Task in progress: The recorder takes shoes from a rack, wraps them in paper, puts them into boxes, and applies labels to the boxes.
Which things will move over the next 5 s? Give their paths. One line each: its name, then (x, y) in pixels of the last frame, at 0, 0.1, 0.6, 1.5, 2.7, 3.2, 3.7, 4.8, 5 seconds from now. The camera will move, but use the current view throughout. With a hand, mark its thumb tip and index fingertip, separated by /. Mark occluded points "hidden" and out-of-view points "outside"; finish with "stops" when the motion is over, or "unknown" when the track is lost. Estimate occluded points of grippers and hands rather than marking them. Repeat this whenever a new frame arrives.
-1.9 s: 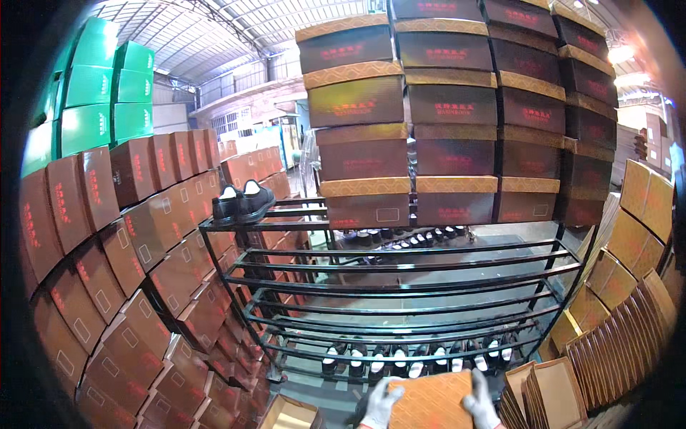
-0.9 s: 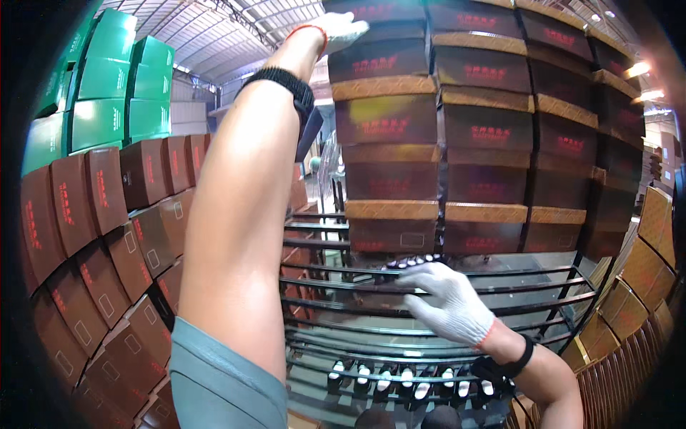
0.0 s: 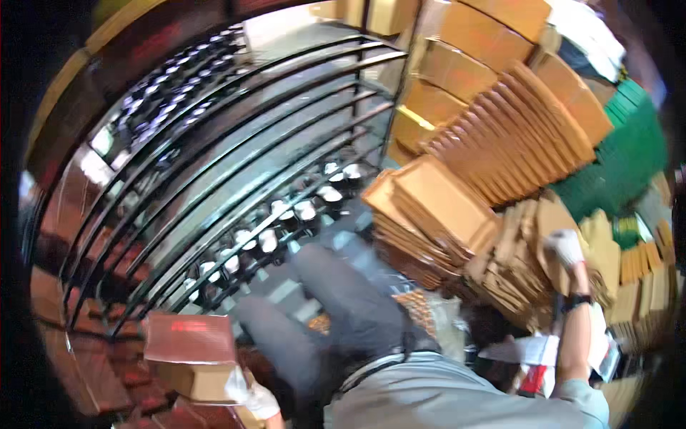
brown shoebox base: (193, 356) (229, 340) (283, 323) (283, 323) (321, 307) (309, 318) (314, 309) (310, 319) (309, 321)
brown wrapping paper sheet: (557, 231) (552, 230) (382, 256) (252, 358) (298, 314) (314, 346) (302, 333) hidden hidden
black leather shoe: (353, 172) (353, 172) (353, 172) (347, 165) (291, 261) (303, 298) (312, 291) hidden hidden
orange patterned box lid: (445, 204) (445, 204) (445, 204) (445, 204) (445, 204) (425, 197) (378, 218) (293, 330) (289, 335)
brown shoebox base: hidden hidden (230, 397) (230, 397) (230, 397) (230, 397) (230, 397) (230, 397) (208, 384)
left hand: (249, 377)/(241, 372) (257, 370)/(252, 363) (365, 329)/(341, 297) (266, 384)/(258, 393) (339, 311)/(311, 302) (287, 300)/(258, 274) (310, 362)/(273, 346) (218, 340)/(213, 332) (245, 383)/(231, 381)
right hand: (549, 246)/(550, 246) (544, 238)/(544, 239) (335, 243)/(331, 234) (331, 185)/(353, 182) (354, 273)/(316, 239) (394, 226)/(401, 210) (434, 235)/(419, 227) (280, 294)/(270, 260) (427, 254)/(425, 241)

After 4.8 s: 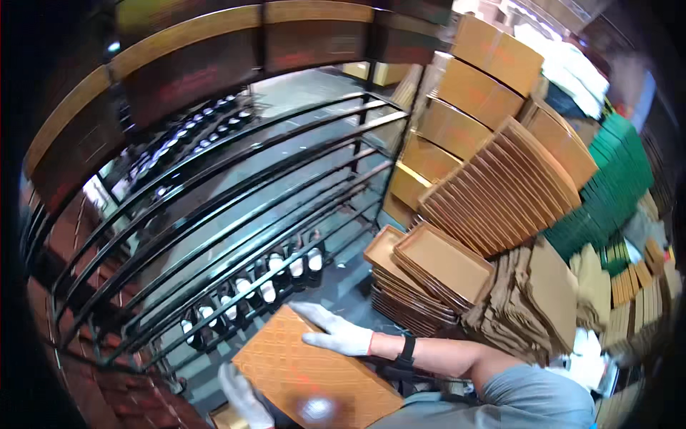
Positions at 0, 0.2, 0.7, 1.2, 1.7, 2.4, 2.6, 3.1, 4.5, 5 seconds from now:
brown shoebox base: (225, 418) (210, 408) (181, 384) (344, 378) hidden hidden hidden (293, 375) (319, 378) (306, 378)
brown wrapping paper sheet: (552, 290) (552, 290) (551, 280) (478, 279) (276, 355) (224, 290) (198, 354) (298, 382) (344, 407) (300, 403)
black leather shoe: (296, 264) (296, 264) (296, 264) (296, 264) (296, 264) (300, 269) (325, 291) hidden hidden hidden
black leather shoe: (314, 257) (314, 257) (314, 257) (314, 257) (314, 249) (322, 261) (334, 283) (416, 234) (315, 344) (313, 360)
orange patterned box lid: (445, 263) (445, 263) (445, 263) (445, 263) (445, 263) (445, 263) (445, 263) hidden (448, 257) (389, 241)
left hand: (235, 376)/(228, 368) (249, 419)/(234, 415) (226, 424)/(204, 411) (381, 388)/(358, 344) (257, 425)/(240, 412) (197, 306)/(184, 306) (150, 399)/(150, 366) outside/(216, 424) (284, 349)/(250, 320) (293, 425)/(252, 416)
right hand: (310, 336)/(298, 304) (443, 300)/(441, 289) (541, 289)/(542, 291) (442, 286)/(436, 271) (306, 274)/(314, 264) (307, 278)/(319, 271) (341, 290)/(341, 291) (465, 267)/(426, 257) (457, 294)/(444, 274) (458, 250)/(444, 245)

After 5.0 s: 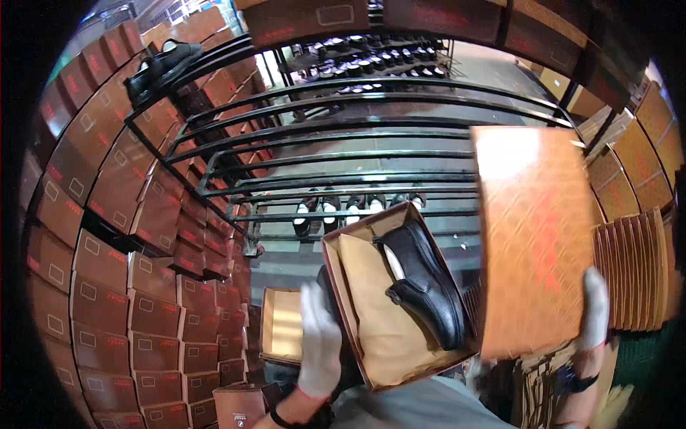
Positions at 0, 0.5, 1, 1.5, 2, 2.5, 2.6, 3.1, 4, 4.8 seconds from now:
brown shoebox base: hidden hidden (366, 298) (284, 196) (198, 63) hidden hidden hidden (199, 66) (199, 66)
brown shoebox base: (399, 298) hidden hidden hidden (177, 7) hidden hidden hidden (157, 18) (157, 18)
orange patterned box lid: (533, 241) (417, 295) (419, 277) (146, 52) outside hidden hidden hidden hidden hidden
brown shoebox base: (282, 325) (282, 325) (282, 325) (282, 325) (282, 325) (282, 325) (267, 326) (283, 306) (388, 272) (388, 272)
brown wrapping paper sheet: (594, 381) (594, 381) (594, 381) (594, 381) (594, 381) (594, 381) (594, 381) (597, 372) (483, 304) (472, 242)
left hand: (354, 326)/(333, 293) (377, 249)/(372, 222) (366, 268)/(364, 251) (159, 132)/(180, 110) (153, 38)/(163, 47) (294, 336)/(291, 329) (303, 348)/(303, 345) (304, 324)/(297, 322) (424, 370)/(438, 357) (475, 325)/(459, 257)
right hand: (577, 281)/(569, 272) (455, 256)/(455, 202) (467, 285)/(469, 246) (127, 13)/outside (207, 7)/outside (580, 304)/(583, 297) (599, 344)/(603, 342) (586, 377)/(586, 380) (504, 241)/(498, 242) (509, 238)/(496, 230)

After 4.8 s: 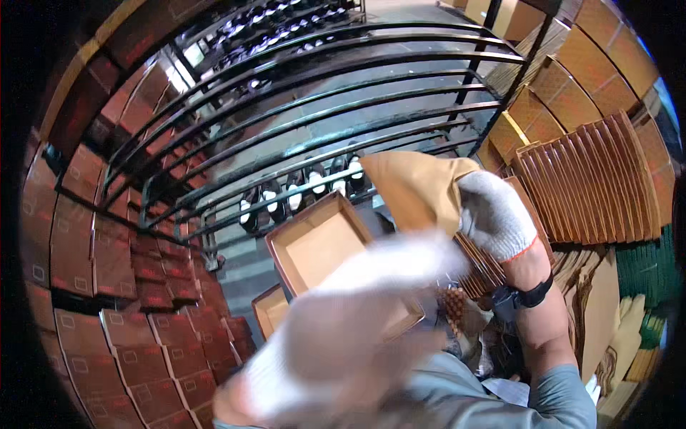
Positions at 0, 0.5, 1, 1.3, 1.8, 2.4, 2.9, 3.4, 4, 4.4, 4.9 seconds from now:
brown wrapping paper sheet: (420, 193) (402, 278) (318, 287) (303, 299) (305, 293) (327, 293) (367, 260) (336, 276) (351, 280) (351, 280) hidden
black leather shoe: (332, 185) (332, 185) (332, 185) (332, 175) (334, 181) (408, 216) (357, 289) hidden hidden hidden hidden
black leather shoe: (355, 167) (355, 167) (355, 167) (349, 161) (352, 172) (422, 204) (426, 228) (408, 246) (392, 263) (392, 263) hidden
orange patterned box lid: (510, 219) (510, 219) (510, 219) (510, 219) (510, 219) (510, 219) (510, 219) (510, 219) (521, 219) (504, 179) (377, 268)
left hand: (445, 305)/(400, 221) (372, 270)/(367, 268) (292, 316)/(288, 328) (294, 323)/(295, 332) (291, 321)/(296, 335) (291, 317)/(278, 309) (336, 303)/(326, 279) (394, 299)/(395, 291) (347, 297)/(315, 262) (345, 336)/(322, 311) (321, 234)/(320, 209)
right hand: (467, 178)/(447, 171) (458, 139)/(449, 138) (343, 188)/(355, 178) (334, 185)/(346, 178) (329, 189)/(346, 178) (429, 232)/(432, 234) (444, 288)/(434, 261) (343, 265)/(320, 251) (517, 252)/(524, 238) (545, 226)/(545, 207) (397, 233)/(394, 180)

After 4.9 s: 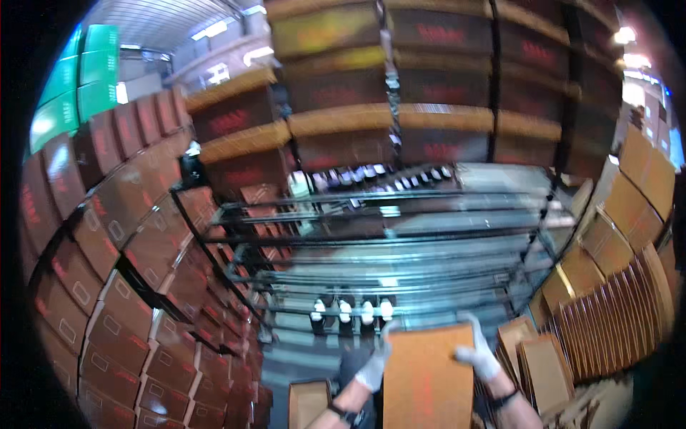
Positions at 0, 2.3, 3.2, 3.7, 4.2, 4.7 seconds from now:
brown shoebox base: (310, 404) (315, 378) hidden hidden hidden (404, 384)
brown wrapping paper sheet: hidden hidden (376, 363) (337, 372) (365, 370) (400, 374)
black leather shoe: (368, 314) (368, 314) (368, 314) (370, 303) (457, 345) hidden
black leather shoe: (386, 312) (386, 312) (386, 312) (389, 298) (478, 341) (463, 346)
left hand: (396, 346)/(397, 329) (311, 380)/(314, 377) (353, 388)/(352, 389) (327, 410)/(312, 408) (331, 398)/(326, 391) (428, 393)/(414, 372)

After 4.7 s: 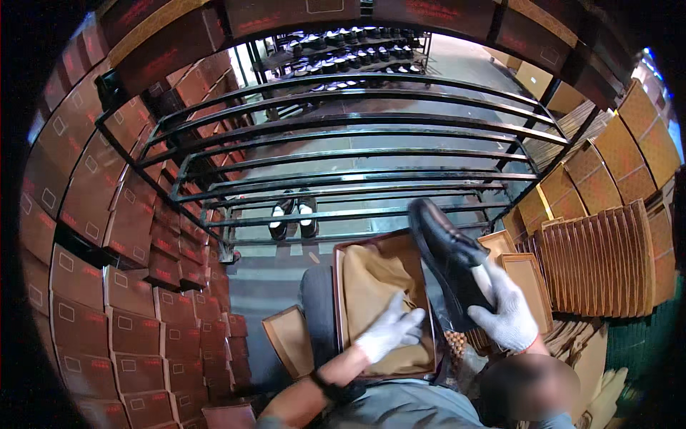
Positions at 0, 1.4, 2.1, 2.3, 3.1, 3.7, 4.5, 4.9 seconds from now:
brown shoebox base: (384, 309) (398, 306) hidden hidden hidden hidden hidden hidden
brown wrapping paper sheet: (381, 300) (376, 330) hidden hidden hidden hidden hidden hidden
black leather shoe: (452, 266) (398, 296) hidden hidden hidden hidden hidden hidden
orange patterned box lid: (527, 290) (474, 266) (405, 286) (388, 288) (83, 150) hidden hidden hidden
brown shoebox base with white print: (228, 417) (228, 417) hidden hidden hidden hidden outside outside
left hand: (415, 323)/(395, 297) (363, 356)/(352, 328) (360, 277)/(354, 253) (352, 277)/(344, 260) (142, 272)/(136, 228) unknown
right hand: (475, 309)/(473, 267) (513, 302)/(502, 295) (438, 276)/(436, 235) (422, 266)/(419, 240) (200, 212)/(235, 54) (191, 116)/(189, 91) (429, 269)/(421, 264) (416, 270)/(408, 268)

